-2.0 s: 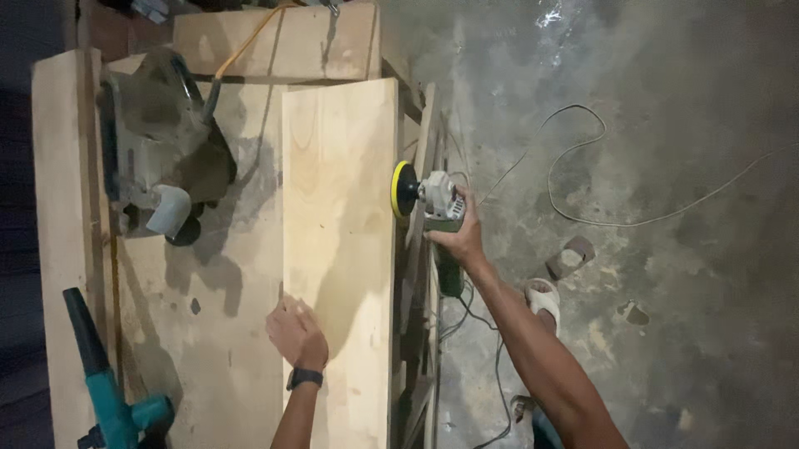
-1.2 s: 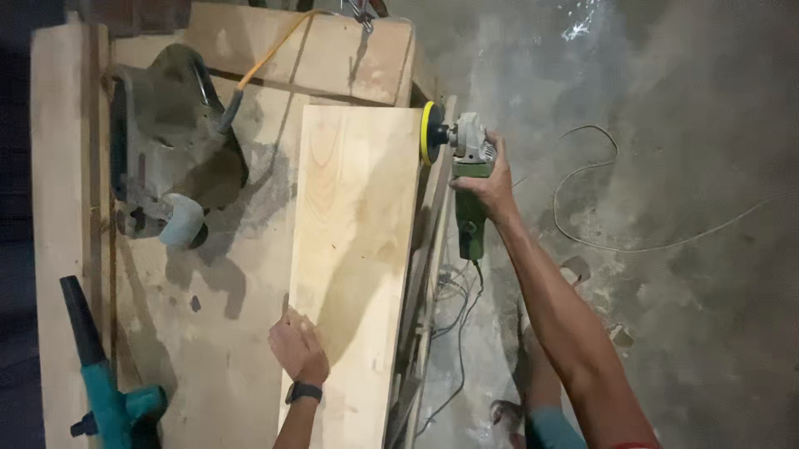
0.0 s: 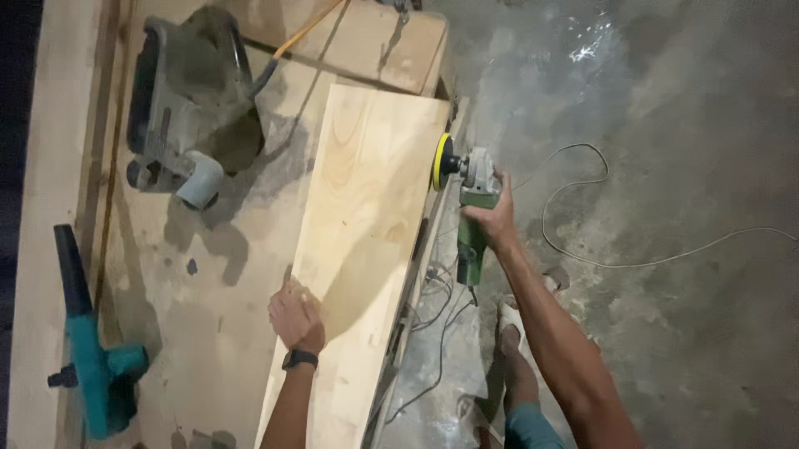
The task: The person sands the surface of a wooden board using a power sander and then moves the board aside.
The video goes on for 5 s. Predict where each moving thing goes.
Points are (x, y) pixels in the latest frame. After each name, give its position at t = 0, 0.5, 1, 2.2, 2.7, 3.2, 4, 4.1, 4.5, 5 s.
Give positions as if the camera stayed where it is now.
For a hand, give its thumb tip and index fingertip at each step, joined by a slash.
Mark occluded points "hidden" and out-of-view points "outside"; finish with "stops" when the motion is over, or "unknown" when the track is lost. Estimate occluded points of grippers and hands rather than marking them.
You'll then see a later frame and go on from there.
green power sander with yellow disc: (477, 198) (440, 374) outside outside outside outside outside outside outside outside
long pale wooden board: (360, 268) (342, 318) (308, 433) outside outside outside (323, 445) (326, 448) outside outside
left hand: (304, 290)/(289, 283) (292, 355)/(267, 337) outside outside outside outside outside outside outside outside
right hand: (461, 210)/(490, 169) (416, 395)/(457, 330) outside outside outside outside outside outside outside outside

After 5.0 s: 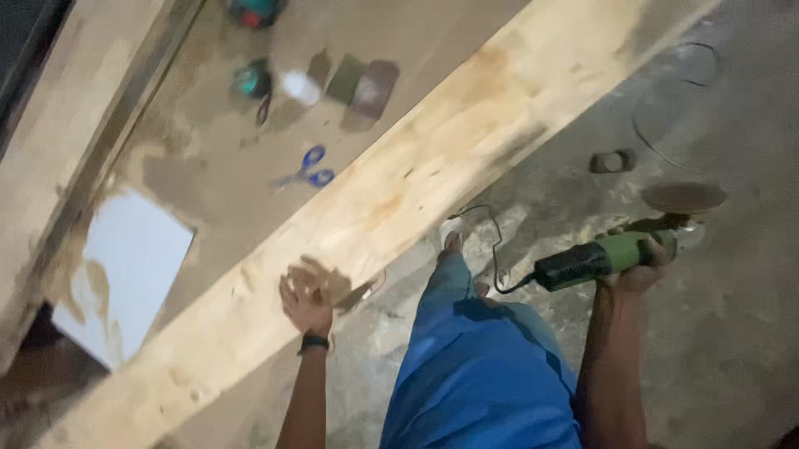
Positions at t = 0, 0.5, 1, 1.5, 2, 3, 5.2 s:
green power sander with yellow disc: (624, 252) (605, 285) (421, 423) (418, 444) outside outside (524, 414)
long pale wooden board: (368, 218) (332, 245) (285, 293) (296, 305) (277, 329) (330, 299) (393, 235)
left hand: (326, 283)/(292, 270) (203, 395)/(185, 395) (124, 394)/(112, 381) (126, 394)/(128, 392) outside/(204, 422) (282, 368)/(289, 324) (377, 325)/(392, 300)
right hand: (664, 244)/(654, 246) (606, 305)/(618, 281) (438, 429)/(427, 425) (430, 441)/(427, 442) outside/(419, 442) outside (540, 431)/(537, 414)

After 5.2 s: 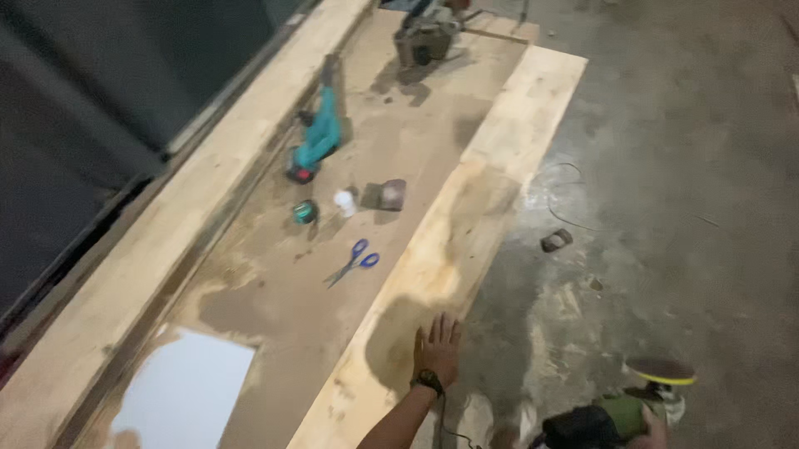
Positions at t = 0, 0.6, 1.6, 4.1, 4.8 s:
green power sander with yellow disc: (623, 414) (640, 250) (603, 204) hidden outside
long pale wooden board: (437, 262) (485, 183) (482, 149) outside outside
left hand: (450, 354)/(455, 322) (518, 219)/(513, 208) (508, 202)/(516, 176) outside outside
right hand: (647, 418)/(634, 409) (655, 238)/(644, 234) (627, 194)/(622, 194) unknown

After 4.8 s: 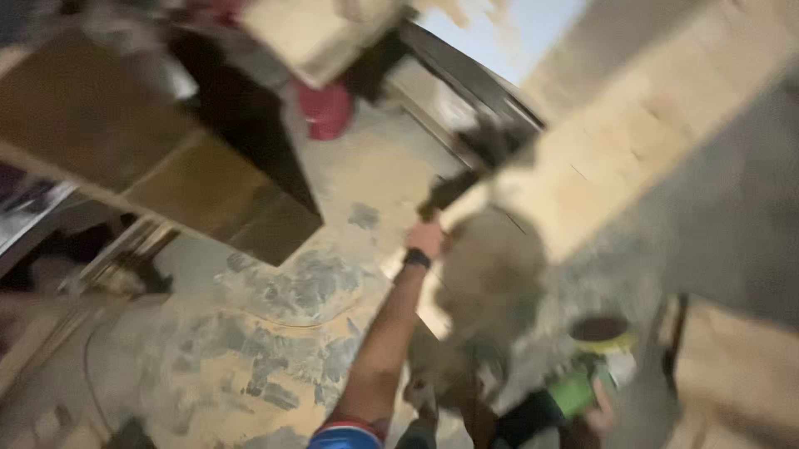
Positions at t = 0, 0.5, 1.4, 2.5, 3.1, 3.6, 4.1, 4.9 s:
green power sander with yellow disc: (572, 392) (500, 372) (471, 410) (521, 343) (521, 362) (467, 387) (505, 369) (472, 407)
long pale wooden board: (599, 143) (502, 222) (495, 244) (513, 218) (509, 218) (501, 224) (499, 219) (496, 219)
left hand: (445, 235)/(435, 226) (444, 209)/(426, 216) (462, 232)/(435, 221) stops
right hand: (585, 332)/(568, 325) (521, 356)/(518, 353) (472, 403)/(502, 392) (523, 332)/(537, 322) (518, 350)/(533, 338) (461, 378)/(485, 363) (505, 360)/(520, 347) (459, 400)/(481, 384)

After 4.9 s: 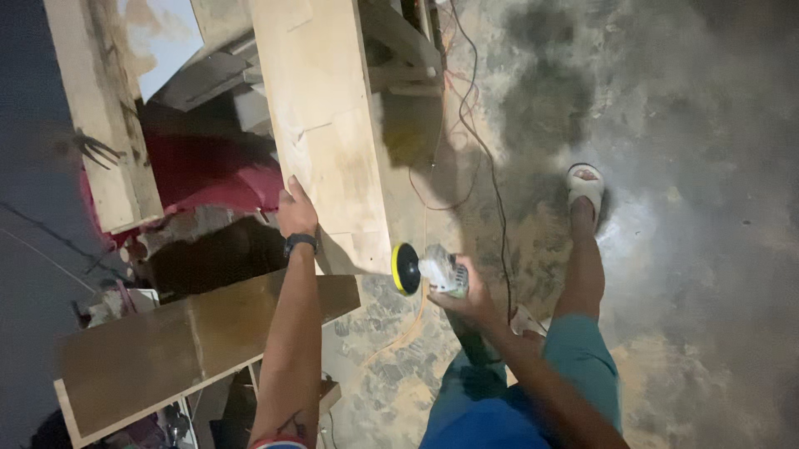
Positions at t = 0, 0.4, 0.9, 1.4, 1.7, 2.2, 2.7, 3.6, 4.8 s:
green power sander with yellow disc: (452, 289) (441, 246) (426, 162) (417, 100) (425, 149) (451, 266) (430, 202) (406, 40) (420, 123)
long pale wooden board: (322, 131) (317, 94) (317, 81) (315, 94) (319, 102) (318, 121) (312, 79) stops
left hand: (292, 178)/(288, 191) (290, 151)/(267, 146) (294, 115)/(277, 124) (292, 108)/(275, 111) (294, 113)/(276, 116) (294, 114)/(275, 116) (293, 118)/(273, 117) (290, 115)/(278, 125) (283, 84)/(261, 95)
right hand: (427, 296)/(448, 262) (421, 258)/(444, 223) (407, 172)/(431, 141) (394, 104)/(425, 76) (401, 155)/(426, 122) (426, 274)/(451, 240) (410, 210)/(434, 181) (380, 53)/(412, 20) (399, 139)/(421, 106)

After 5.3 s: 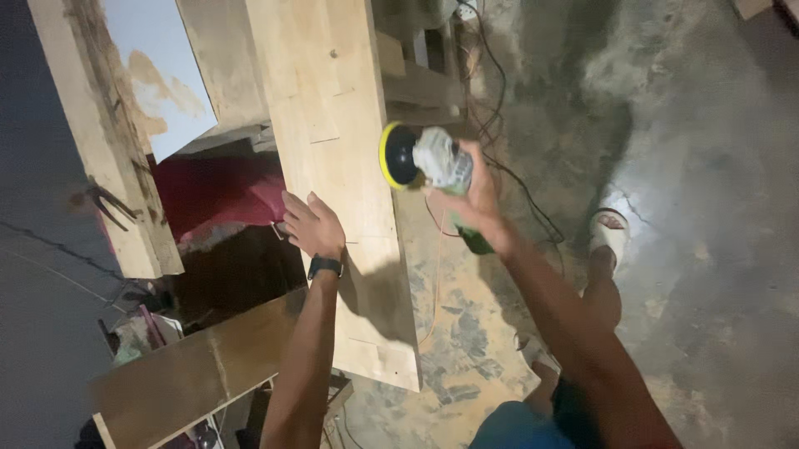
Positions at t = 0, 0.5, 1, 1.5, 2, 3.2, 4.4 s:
green power sander with yellow disc: (451, 177) (447, 216) (464, 300) (455, 213) (450, 175) (449, 150) (457, 261)
long pale wooden board: (335, 181) (336, 177) (333, 173) (335, 174) (334, 179) (333, 173) (334, 148)
left hand: (308, 193)/(283, 194) (306, 192)/(284, 193) (309, 190)/(284, 193) (308, 191)/(283, 191) (305, 189)/(283, 190) (303, 183)/(278, 184) (296, 167)/(262, 164)
right hand: (421, 192)/(452, 144) (417, 236)/(444, 185) (441, 319)/(463, 273) (435, 233)/(459, 186) (431, 196)/(450, 147) (427, 170)/(451, 121) (435, 279)/(454, 236)

